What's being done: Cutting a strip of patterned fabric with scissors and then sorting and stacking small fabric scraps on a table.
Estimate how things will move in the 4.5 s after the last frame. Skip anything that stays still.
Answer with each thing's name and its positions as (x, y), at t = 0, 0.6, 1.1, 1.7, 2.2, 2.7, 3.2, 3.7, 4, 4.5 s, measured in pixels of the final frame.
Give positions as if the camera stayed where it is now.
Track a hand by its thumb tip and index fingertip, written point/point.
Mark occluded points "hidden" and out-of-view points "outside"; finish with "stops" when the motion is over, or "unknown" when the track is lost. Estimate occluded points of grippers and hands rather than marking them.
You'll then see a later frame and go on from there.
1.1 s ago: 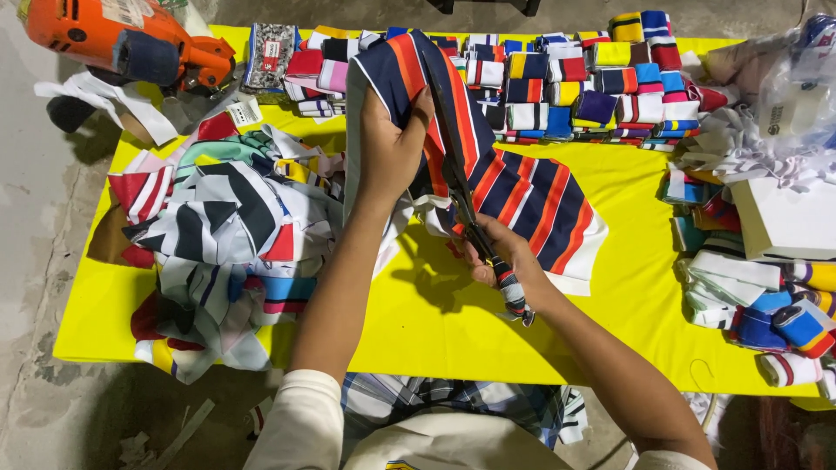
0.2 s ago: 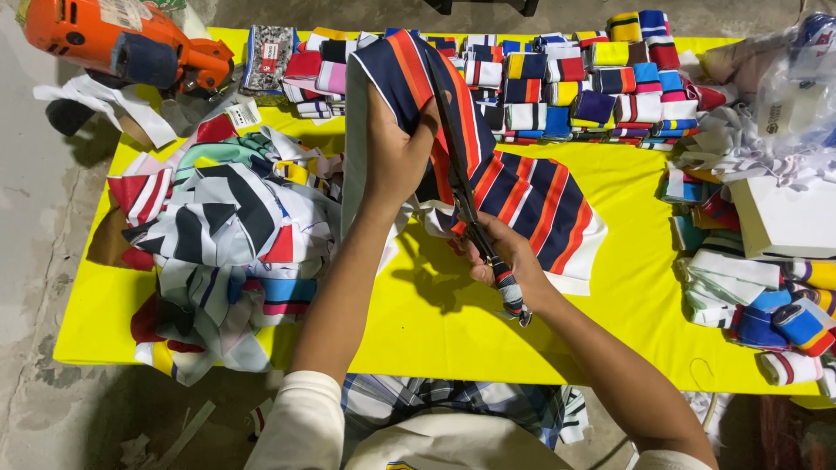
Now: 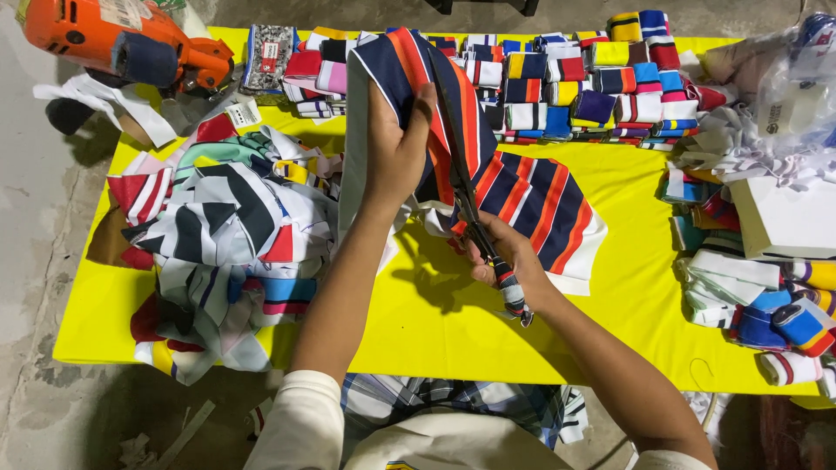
left hand: (426, 90)/(403, 55) (410, 89)/(401, 54) (406, 90)/(391, 52) (407, 92)/(385, 49) (408, 93)/(389, 51) (434, 106)/(420, 69) (434, 105)/(427, 73) (433, 105)/(424, 67) (434, 106)/(425, 69) (436, 107)/(429, 76)
right hand: (469, 265)/(458, 214) (471, 265)/(458, 216) (468, 262)/(457, 223) (466, 262)/(455, 227) (465, 264)/(456, 226) (479, 266)/(465, 219) (476, 265)/(466, 222) (472, 264)/(463, 227) (473, 261)/(464, 227) (471, 261)/(467, 253)

